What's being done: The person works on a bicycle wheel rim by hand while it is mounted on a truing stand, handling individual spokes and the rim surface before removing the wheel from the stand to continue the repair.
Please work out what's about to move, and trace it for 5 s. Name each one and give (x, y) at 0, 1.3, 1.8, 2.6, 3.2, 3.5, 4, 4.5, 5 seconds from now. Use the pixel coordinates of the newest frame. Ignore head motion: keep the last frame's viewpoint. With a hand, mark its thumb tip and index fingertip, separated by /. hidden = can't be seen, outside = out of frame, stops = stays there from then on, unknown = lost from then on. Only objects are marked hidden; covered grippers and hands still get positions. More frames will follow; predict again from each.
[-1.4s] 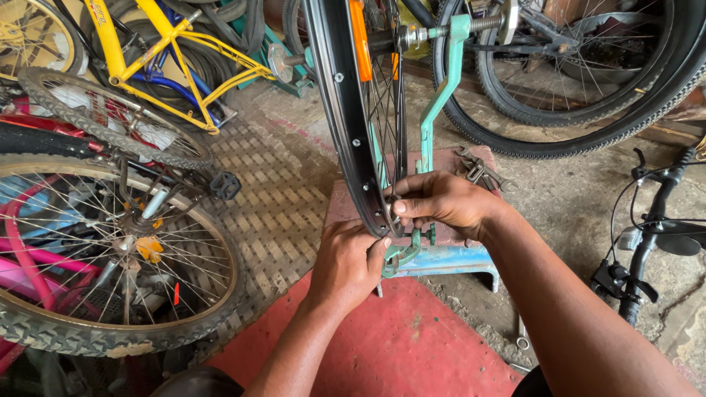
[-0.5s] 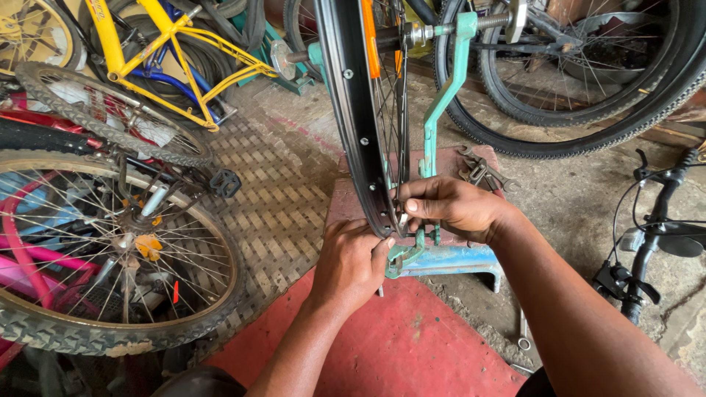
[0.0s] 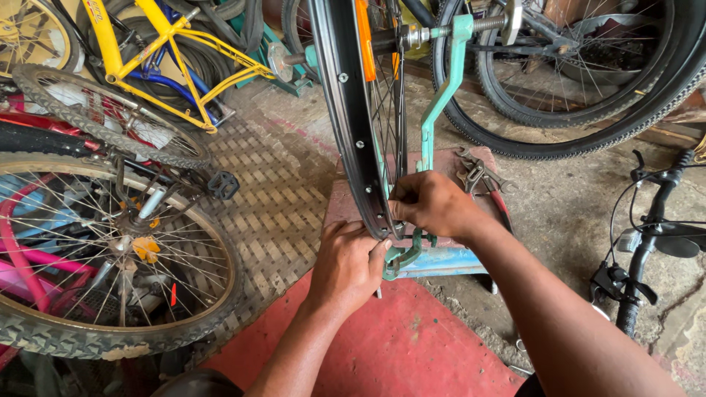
small metal spoke wrench: (395, 203) (395, 200) (401, 190) (397, 204) (394, 216) (401, 209) (397, 207) (399, 197) (396, 206)
right hand: (385, 209)/(401, 208) (394, 213)/(401, 202) (403, 195)/(406, 182) (385, 212)/(392, 195) (391, 212)/(382, 210) (399, 189)/(399, 186) (399, 207)/(398, 194) (399, 211)/(403, 195) (396, 209)/(393, 199)

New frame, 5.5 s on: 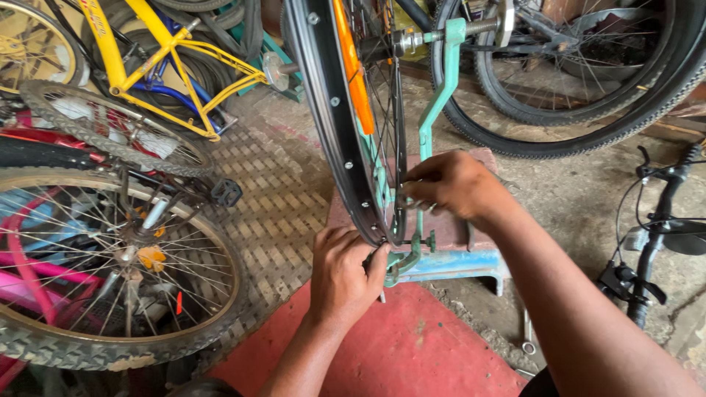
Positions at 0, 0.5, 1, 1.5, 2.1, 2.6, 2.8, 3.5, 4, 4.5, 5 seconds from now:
black bicycle wheel with orange reflectors: (349, 108) (350, 109) (350, 108) (350, 108) (353, 109) (355, 108) (356, 108) (355, 109) (357, 111) (359, 110) (362, 101)
small metal spoke wrench: (406, 196) (405, 200) (404, 204) (402, 207) (396, 203) (401, 222) (403, 223) (404, 215) (403, 202) (417, 199) (433, 197)
left hand: (385, 247)/(382, 246) (385, 247)/(382, 249) (386, 245)/(385, 249) (387, 248)/(383, 249) (386, 244)/(383, 249) (387, 244)/(382, 248) (388, 245)/(384, 249) (389, 246)/(388, 249) (390, 247)/(389, 250) (388, 249)/(386, 251) (368, 251)/(354, 210)
right hand: (409, 191)/(408, 183) (385, 215)/(397, 198) (386, 217)/(384, 213) (404, 203)/(405, 196) (392, 215)/(403, 204) (397, 213)/(399, 205) (393, 216)/(393, 213) (401, 205)/(400, 199) (397, 214)/(400, 201) (402, 215)/(400, 211) (428, 205)/(425, 197)

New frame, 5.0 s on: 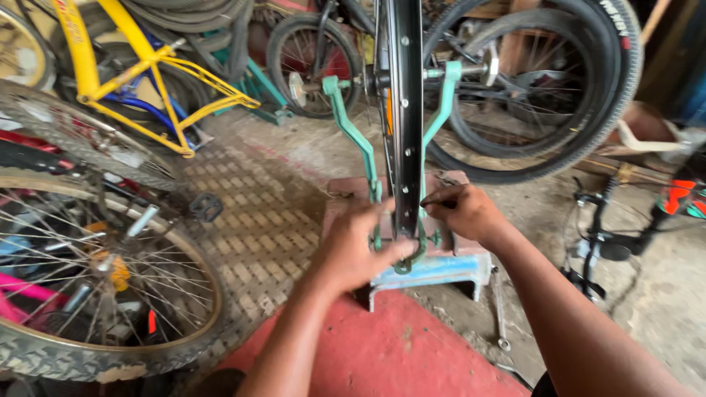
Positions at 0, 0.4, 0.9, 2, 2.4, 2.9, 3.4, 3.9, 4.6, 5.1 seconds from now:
black bicycle wheel with orange reflectors: (402, 116) (387, 105) (388, 111) (390, 120) (390, 120) (390, 120) (395, 118) stops
small metal spoke wrench: (435, 203) (436, 227) (437, 229) (459, 208) (453, 210) (452, 211) (447, 214) (452, 219) stops
left hand: (401, 240)/(387, 206) (388, 164)/(375, 168) (376, 155)/(368, 160) (345, 234)/(345, 221) (347, 232)/(344, 215) (349, 235)/(349, 216) (379, 236)/(375, 229) (384, 217)/(373, 213) (373, 234)/(378, 233) (378, 234)/(376, 232)
right hand: (431, 210)/(427, 204) (426, 239)/(424, 225) (426, 240)/(424, 229) (440, 207)/(456, 221) (436, 210)/(451, 222) (433, 212)/(450, 222) (432, 216)/(447, 224) (433, 222)/(447, 227) stops

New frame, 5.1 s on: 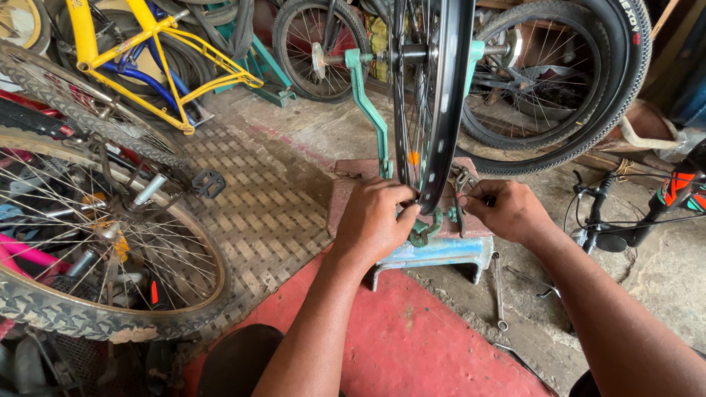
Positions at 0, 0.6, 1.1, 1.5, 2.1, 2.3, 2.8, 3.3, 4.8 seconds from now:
black bicycle wheel with orange reflectors: (435, 94) (435, 96) (442, 90) (441, 90) (433, 104) (415, 104) (408, 107) (408, 108) (403, 103)
small metal spoke wrench: (477, 200) (477, 201) (476, 201) (474, 203) (452, 188) (441, 191) (432, 202) (432, 200) (441, 194)
left hand: (416, 205)/(413, 203) (424, 168)/(421, 162) (435, 143)/(429, 142) (440, 107)/(433, 108) (426, 226)/(417, 221) (432, 226)/(422, 225) (439, 223)/(438, 218) stops
right hand: (460, 205)/(470, 206) (462, 205)/(470, 206) (461, 208)/(470, 209) (461, 207)/(469, 207) (460, 191)/(456, 175) (449, 197)/(444, 180) (440, 196)/(428, 192) (438, 200)/(426, 196) (440, 175)/(436, 189)

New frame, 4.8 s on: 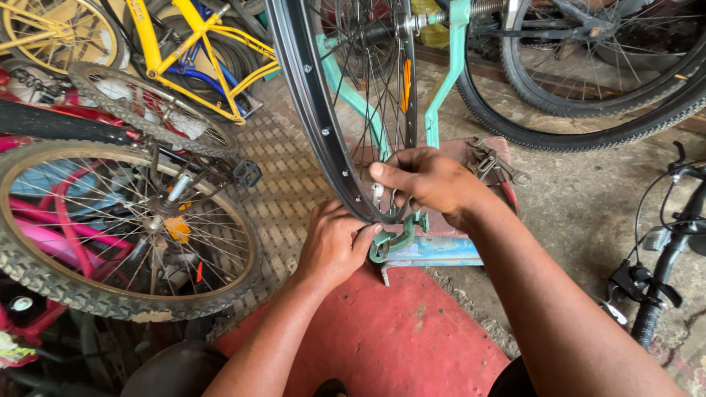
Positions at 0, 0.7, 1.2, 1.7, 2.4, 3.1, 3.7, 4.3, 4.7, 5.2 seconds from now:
black bicycle wheel with orange reflectors: (346, 94) (346, 92) (359, 95) (374, 83) (362, 87) (358, 95) (352, 93) (352, 92) (359, 99) (373, 98)
small metal spoke wrench: (382, 194) (375, 193) (387, 203) (392, 198) (399, 192) (393, 197) (393, 202) (392, 190) (394, 194) (401, 195)
left hand: (378, 226)/(379, 222) (377, 226)/(378, 219) (377, 225)/(376, 221) (368, 226)/(364, 230) (370, 223)/(363, 230) (377, 222)/(372, 225) (376, 222)/(375, 219) (377, 222)/(375, 221) (372, 221)/(370, 215) (344, 205)/(339, 211)
right hand: (373, 175)/(383, 188) (382, 198)/(364, 187) (386, 188)/(381, 175) (387, 195)/(380, 188) (401, 183)/(402, 178) (388, 188)/(405, 188) (387, 187)/(402, 185) (391, 173)/(391, 171) (383, 179)/(397, 187) (386, 198)/(381, 186)

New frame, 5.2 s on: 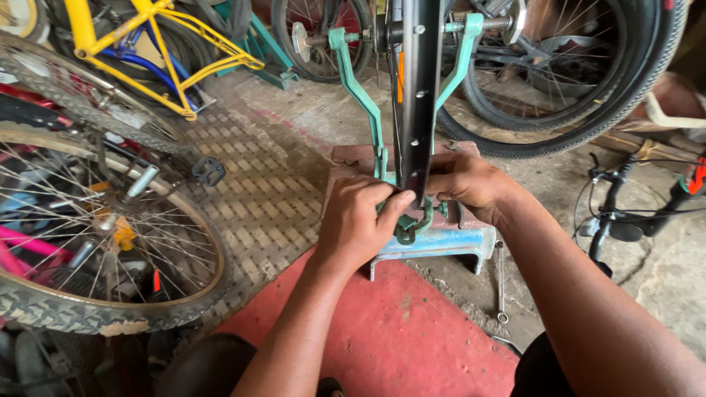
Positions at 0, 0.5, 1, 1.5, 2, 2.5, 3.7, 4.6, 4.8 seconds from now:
black bicycle wheel with orange reflectors: (415, 94) (414, 93) (408, 86) (404, 78) (409, 84) (409, 84) (432, 62) (448, 58) (424, 58)
small metal spoke wrench: (426, 190) (434, 191) (441, 192) (439, 202) (441, 200) (441, 200) hidden hidden hidden
mint green truing stand: (392, 143) (392, 143) (392, 143) (392, 143) (392, 143) (392, 143) (438, 146) (449, 144) (450, 145)
left hand: (411, 194)/(398, 202) (397, 195)/(378, 213) (387, 173)/(380, 167) (388, 131)/(377, 139) (362, 204)/(357, 196) (368, 212)/(363, 195) (438, 216)/(427, 202) (452, 221)/(441, 200) (452, 221)/(442, 200)
right hand: (421, 192)/(411, 181) (408, 183)/(402, 173) (428, 198)/(429, 196) (432, 214)/(429, 203) (432, 211)/(432, 200) (432, 211)/(429, 200) (492, 65)/(504, 77) outside (540, 61)/(552, 71)

